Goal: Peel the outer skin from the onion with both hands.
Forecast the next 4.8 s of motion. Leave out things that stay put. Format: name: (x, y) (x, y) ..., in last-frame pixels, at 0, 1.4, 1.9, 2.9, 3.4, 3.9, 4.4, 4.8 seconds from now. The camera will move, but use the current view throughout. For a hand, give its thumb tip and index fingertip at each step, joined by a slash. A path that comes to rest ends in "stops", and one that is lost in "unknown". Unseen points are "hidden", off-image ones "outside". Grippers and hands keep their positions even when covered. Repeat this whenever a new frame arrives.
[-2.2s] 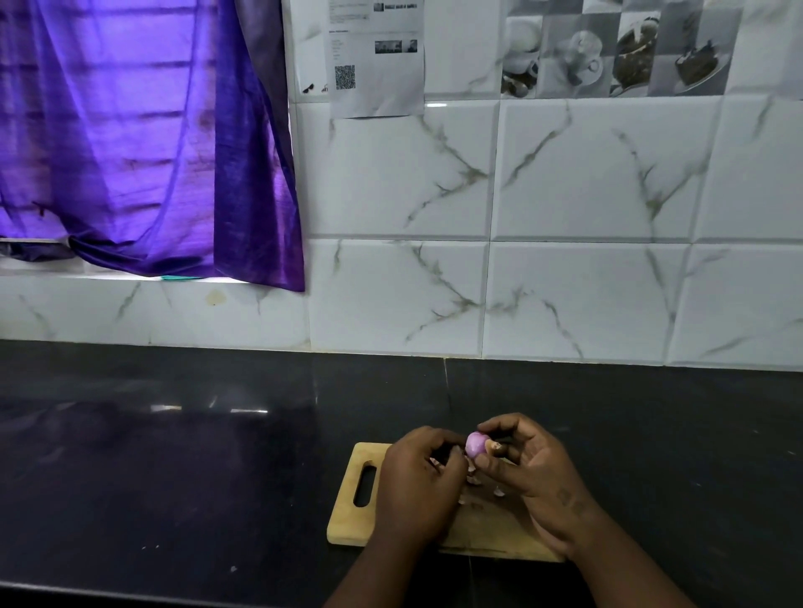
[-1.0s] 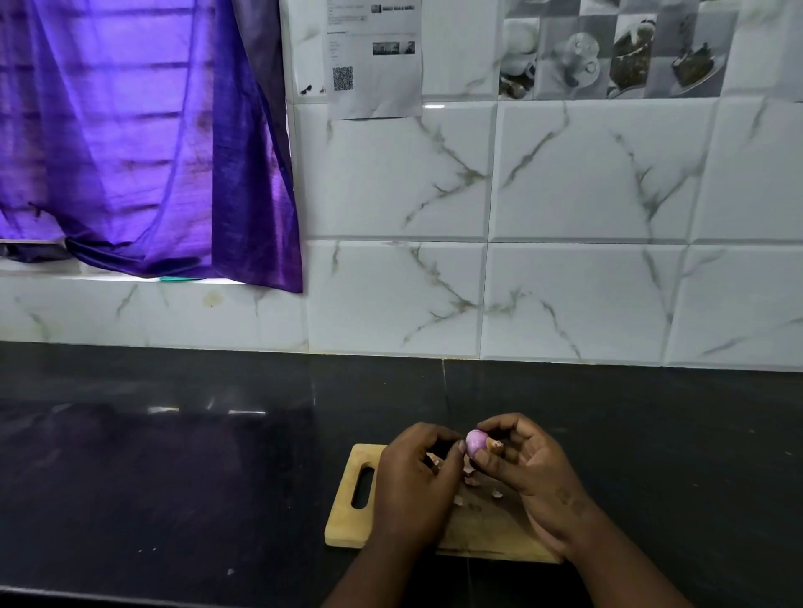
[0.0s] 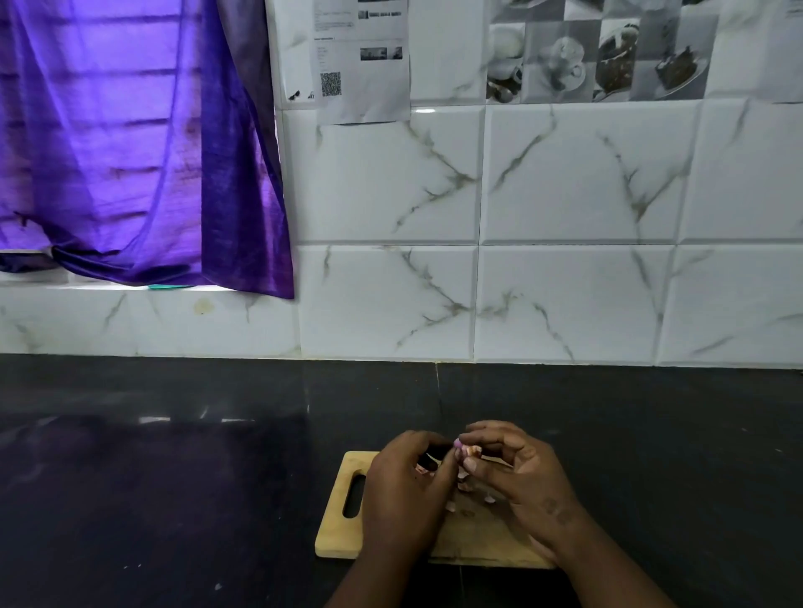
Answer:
left hand: (458, 448)/(457, 444) (458, 453)/(460, 440) (453, 455)/(459, 447) (462, 457)/(457, 455) (466, 460)/(455, 455) (464, 457)/(454, 456) (432, 457)/(444, 461) (454, 451)/(451, 461)

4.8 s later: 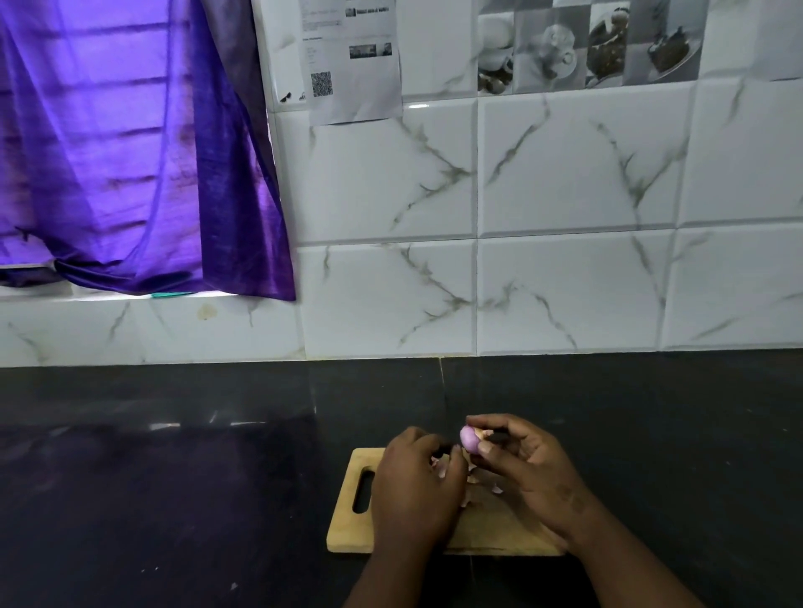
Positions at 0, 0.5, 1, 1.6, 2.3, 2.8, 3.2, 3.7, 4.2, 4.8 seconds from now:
left hand: (460, 444)/(457, 455) (466, 443)/(468, 435) (465, 448)/(463, 446) (444, 442)/(444, 452) (448, 449)/(465, 421) (467, 450)/(466, 431) (462, 454)/(459, 447) (457, 452)/(466, 447) (461, 442)/(467, 434) (453, 446)/(463, 442)
right hand: (475, 445)/(470, 423) (473, 465)/(474, 433) (473, 462)/(470, 433) (476, 462)/(470, 432) (489, 437)/(473, 416) (480, 440)/(469, 425) (476, 445)/(466, 422) (470, 445)/(476, 424) (475, 458)/(469, 436) (462, 469)/(467, 435)

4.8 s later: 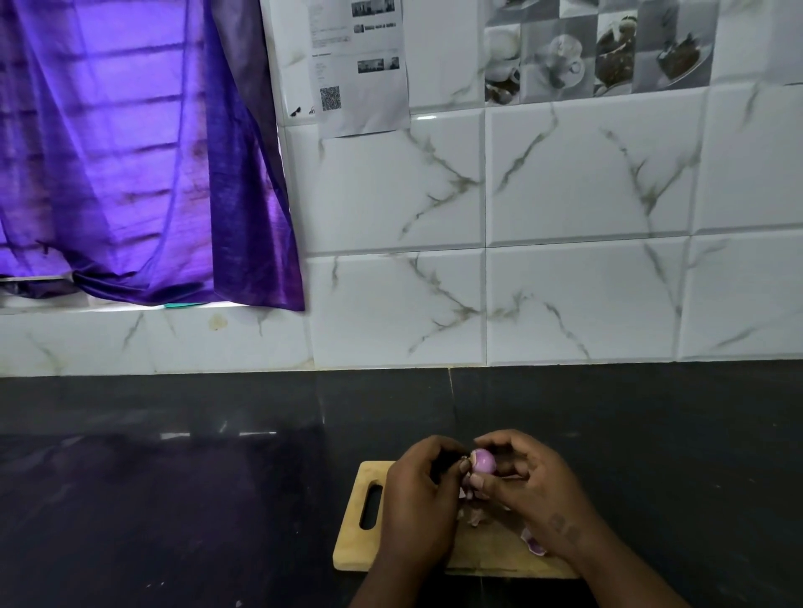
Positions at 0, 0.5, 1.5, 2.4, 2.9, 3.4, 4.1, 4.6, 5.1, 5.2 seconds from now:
left hand: (462, 461)/(473, 457) (475, 465)/(482, 456) (464, 462)/(470, 457) (468, 479)/(467, 475) (468, 461)/(473, 455) (474, 473)/(477, 466) (464, 459)/(467, 453) (464, 466)/(468, 461) (460, 459)/(466, 461) (456, 459)/(463, 462)
right hand: (472, 485)/(477, 449) (480, 482)/(477, 451) (485, 483)/(480, 444) (472, 490)/(464, 461) (485, 488)/(478, 449) (484, 490)/(475, 453) (483, 474)/(481, 438) (482, 487)/(479, 452) stops

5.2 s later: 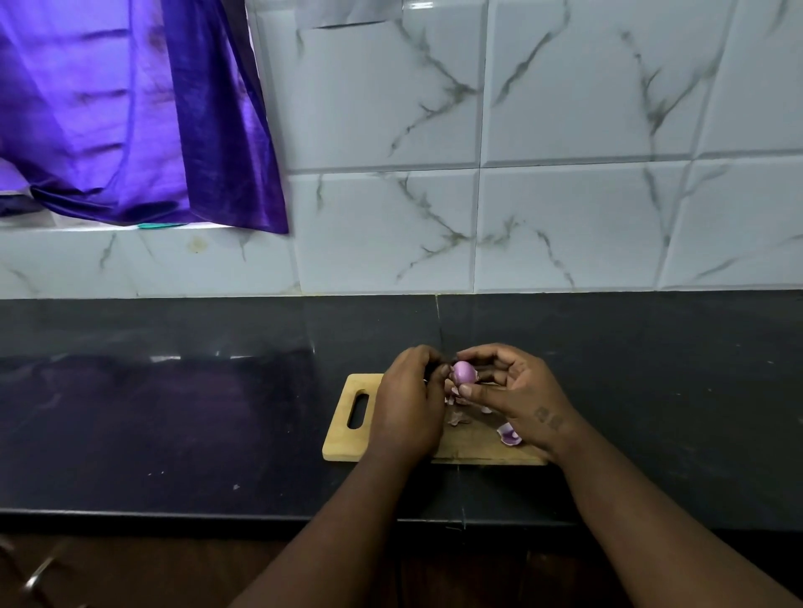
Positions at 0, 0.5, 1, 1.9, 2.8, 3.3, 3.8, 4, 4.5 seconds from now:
left hand: (440, 366)/(447, 369) (441, 370)/(451, 366) (438, 370)/(450, 369) (438, 368)/(446, 373) (443, 372)/(454, 369) (440, 371)/(451, 367) (448, 375)/(460, 358) (443, 373)/(456, 366) (453, 374)/(461, 366)
right hand: (461, 393)/(460, 358) (460, 395)/(459, 363) (460, 385)/(458, 365) (458, 383)/(461, 359) (459, 398)/(461, 369) (458, 389)/(458, 366) (458, 392)/(463, 369) (457, 401)/(465, 374) (461, 398)/(467, 374)

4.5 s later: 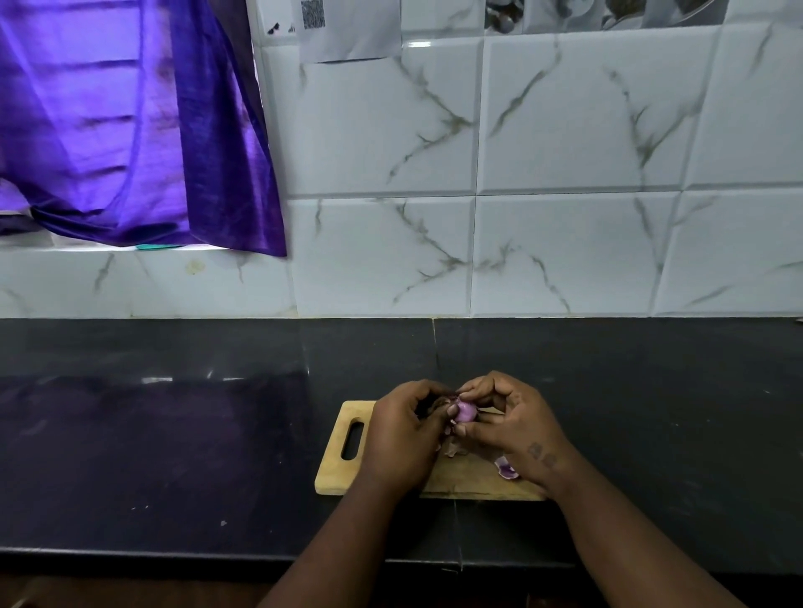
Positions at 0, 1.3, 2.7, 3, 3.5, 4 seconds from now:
small purple onion: (464, 411) (471, 379) (444, 390) (437, 397) (452, 387) (452, 391)
onion skin pieces: (452, 443) (445, 427) (439, 434) stops
left hand: (450, 404)/(458, 396) (454, 418)/(449, 414) (424, 392)/(435, 388) (416, 394)/(422, 387) (412, 390)/(419, 389) (439, 396)/(442, 390)
right hand: (458, 429)/(464, 404) (459, 369)/(473, 374) (441, 395)/(439, 383) (430, 408)/(437, 391) (443, 409)/(452, 381) (444, 417)/(453, 386)

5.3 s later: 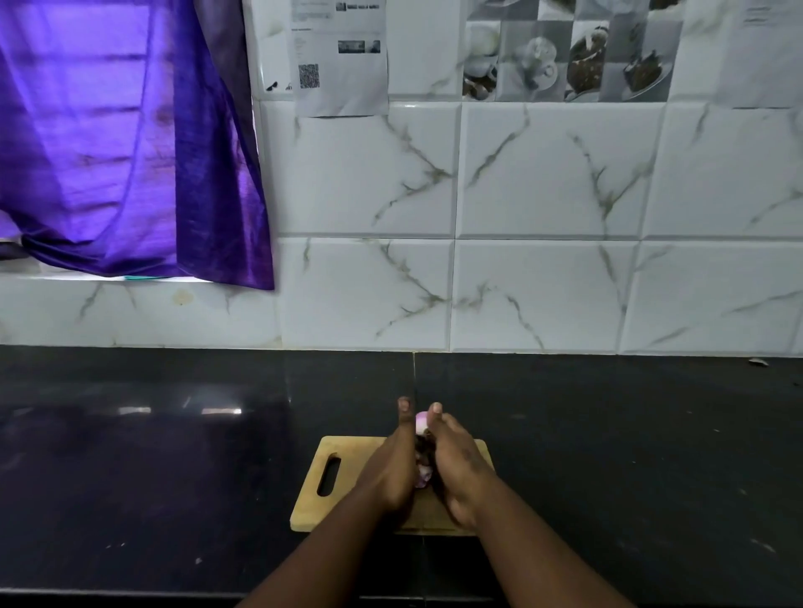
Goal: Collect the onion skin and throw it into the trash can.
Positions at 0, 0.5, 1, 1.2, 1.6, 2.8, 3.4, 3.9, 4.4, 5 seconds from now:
small purple onion: (423, 422) (421, 416) (430, 414) (408, 419) (424, 434) outside outside (286, 471) (462, 421) (346, 497)
onion skin pieces: (423, 471) (425, 480) (412, 477) (421, 480) (400, 466) outside outside hidden hidden hidden
left hand: (407, 395)/(450, 444) (404, 393)/(433, 417) (347, 394)/(395, 411) (377, 395)/(426, 412) (354, 438)/(391, 430) outside outside (282, 555)/(296, 542) (436, 484)/(419, 475) (324, 572)/(322, 561)
right hand: (432, 404)/(410, 424) (424, 394)/(411, 418) (440, 394)/(422, 413) (416, 396)/(401, 420) (442, 422)/(396, 440) outside outside (293, 451)/(284, 479) (475, 400)/(457, 422) (371, 473)/(308, 503)

